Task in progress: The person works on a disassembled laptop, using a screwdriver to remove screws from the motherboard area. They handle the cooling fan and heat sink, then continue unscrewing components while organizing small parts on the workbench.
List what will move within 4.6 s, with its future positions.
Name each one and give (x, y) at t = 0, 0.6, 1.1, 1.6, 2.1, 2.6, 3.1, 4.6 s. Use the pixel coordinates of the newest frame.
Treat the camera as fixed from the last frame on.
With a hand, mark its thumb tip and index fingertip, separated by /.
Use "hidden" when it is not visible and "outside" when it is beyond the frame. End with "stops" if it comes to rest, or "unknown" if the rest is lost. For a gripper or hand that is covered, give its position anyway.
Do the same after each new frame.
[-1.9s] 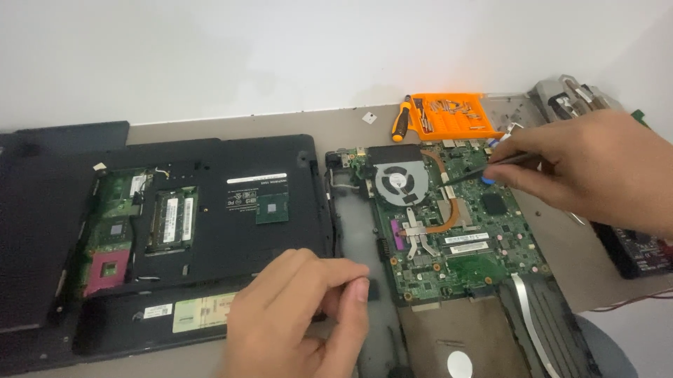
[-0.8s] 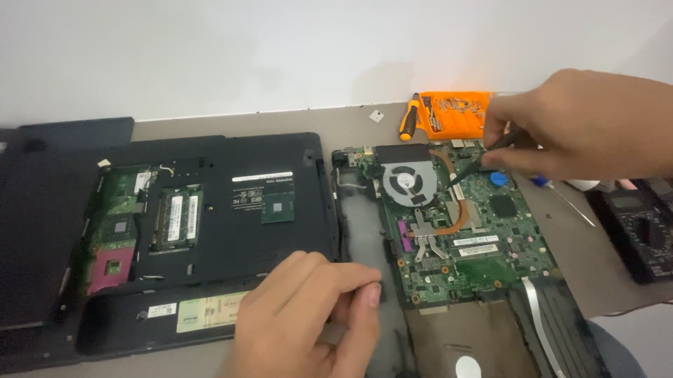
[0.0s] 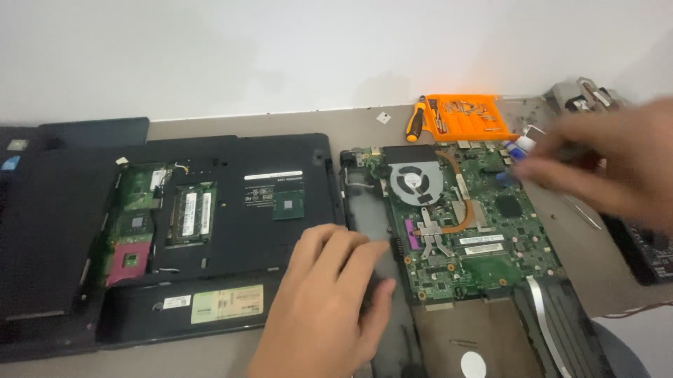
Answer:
slim gray precision screwdriver: (547, 161) (492, 227) (492, 228) (522, 202) (649, 88) (623, 101) (626, 105) (463, 211)
left hand: (389, 282)/(387, 250) (383, 276)/(382, 255) (382, 276)/(380, 254) (383, 271)/(384, 252) (384, 266)/(380, 251) (381, 267)/(378, 252) (383, 265)/(379, 252) (391, 257)/(389, 258)
right hand: (519, 181)/(529, 177) (494, 233)/(493, 234) (493, 235)/(492, 232) (531, 199)/(530, 194) (656, 84)/(658, 94) (628, 93)/(625, 102) (625, 99)/(625, 108) (474, 197)/(472, 207)

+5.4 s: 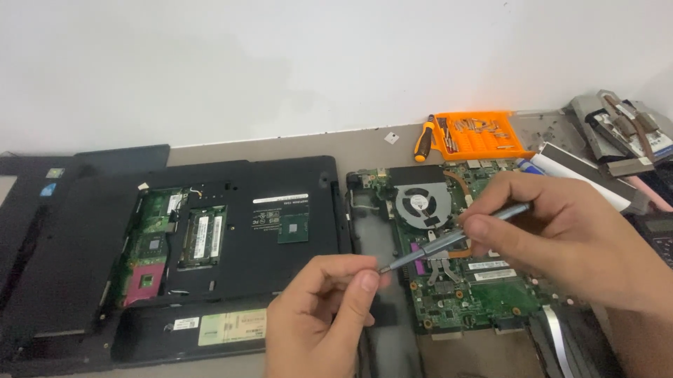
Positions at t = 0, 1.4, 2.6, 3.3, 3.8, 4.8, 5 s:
slim gray precision screwdriver: (455, 237) (453, 248) (476, 252) (476, 255) (478, 251) (536, 237) (537, 242)
tiny screw: (375, 273) (372, 272) (386, 287) (385, 287) (377, 285) (442, 268) (461, 273)
left hand: (373, 273)/(379, 267) (384, 266)/(387, 255) (387, 290)/(376, 287) (378, 288)/(375, 282) (378, 290)/(380, 274) (391, 298)/(387, 261) (427, 324)/(415, 290)
right hand: (468, 223)/(466, 238) (471, 261)/(463, 241) (494, 266)/(482, 241) (489, 270)/(481, 243) (494, 265)/(481, 237) (543, 249)/(538, 222) (536, 249)/(535, 236)

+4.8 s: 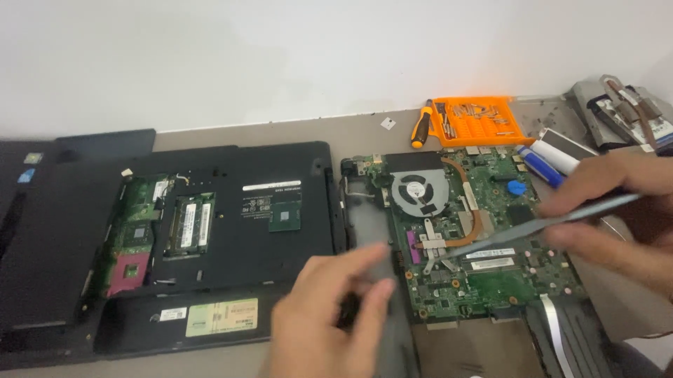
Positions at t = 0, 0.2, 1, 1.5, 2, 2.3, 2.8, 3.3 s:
slim gray precision screwdriver: (542, 225) (542, 229) (501, 246) (476, 256) (481, 256) (485, 260) (472, 267) (478, 262)
tiny screw: (442, 257) (461, 261) (432, 271) (425, 277) (430, 275) (430, 276) hidden hidden
left hand: (390, 288)/(386, 250) (426, 315)/(414, 279) (420, 317)/(414, 290) (417, 328)/(413, 300) (411, 331)/(408, 303) (410, 327)/(409, 301) (410, 326)/(410, 297) (400, 319)/(399, 268)
right hand: (549, 237)/(543, 208) (540, 237)/(539, 223) (500, 257)/(499, 250) (476, 265)/(481, 258) (476, 279)/(497, 237) (485, 277)/(499, 242) (458, 291)/(483, 250) (466, 276)/(501, 256)

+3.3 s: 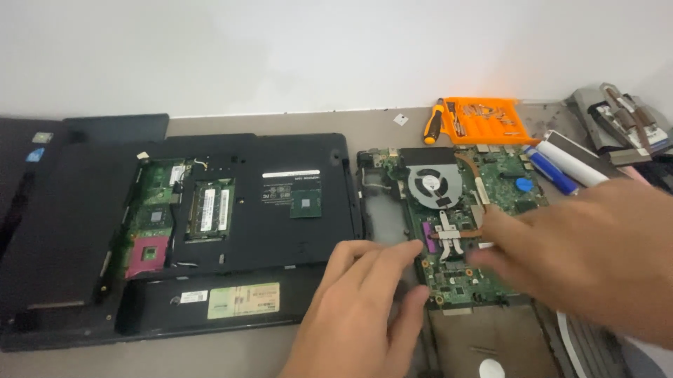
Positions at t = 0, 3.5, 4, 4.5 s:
slim gray precision screwdriver: (489, 246) (593, 178) (533, 230) (520, 223)
left hand: (423, 293)/(421, 245) (393, 290)/(377, 230) (408, 274)/(404, 264) (366, 280)/(375, 243)
right hand: (477, 259)/(510, 240) (596, 184)/(587, 180) (546, 227)/(545, 226) (535, 214)/(530, 211)

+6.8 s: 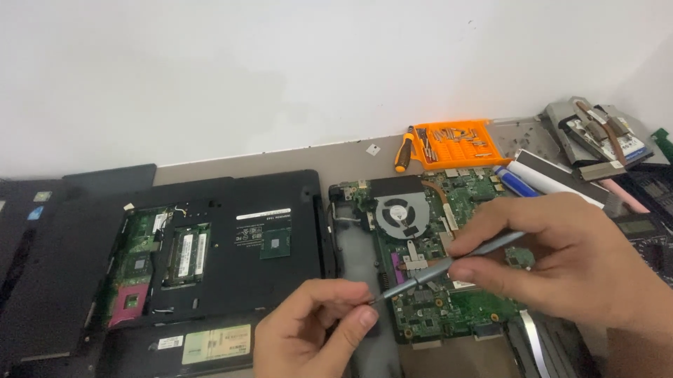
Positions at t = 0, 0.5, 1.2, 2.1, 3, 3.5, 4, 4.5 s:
slim gray precision screwdriver: (449, 265) (502, 255) (498, 260) (495, 264) stops
tiny screw: (372, 301) (433, 288) (435, 285) (433, 288) stops
left hand: (370, 310)/(366, 289) (362, 300)/(355, 276) (347, 300)/(359, 295) (347, 303)/(359, 298) (376, 318)/(386, 312) stops
right hand: (459, 272)/(455, 254) (499, 262)/(500, 255) (495, 270)/(501, 268) (495, 280)/(505, 278) stops

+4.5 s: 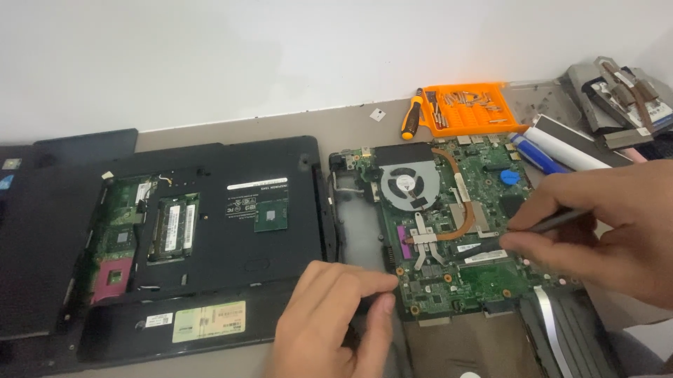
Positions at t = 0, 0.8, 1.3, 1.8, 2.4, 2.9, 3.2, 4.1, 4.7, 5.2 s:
left hand: (386, 291)/(397, 288) (395, 295)/(401, 289) (399, 299)/(403, 288) (486, 355)/(456, 270) (470, 344)/(457, 273) (461, 335)/(455, 272) (462, 336)/(455, 271) (463, 339)/(454, 272) (463, 339)/(455, 275) (398, 288)/(398, 260)
right hand: (513, 252)/(519, 247) (517, 249)/(525, 247) (514, 251)/(521, 249) (509, 249)/(521, 248) (518, 245)/(521, 237) (512, 237)/(512, 231) (514, 237)/(510, 231) (511, 244)/(512, 236) (498, 250)/(510, 243) (501, 255)/(510, 247)

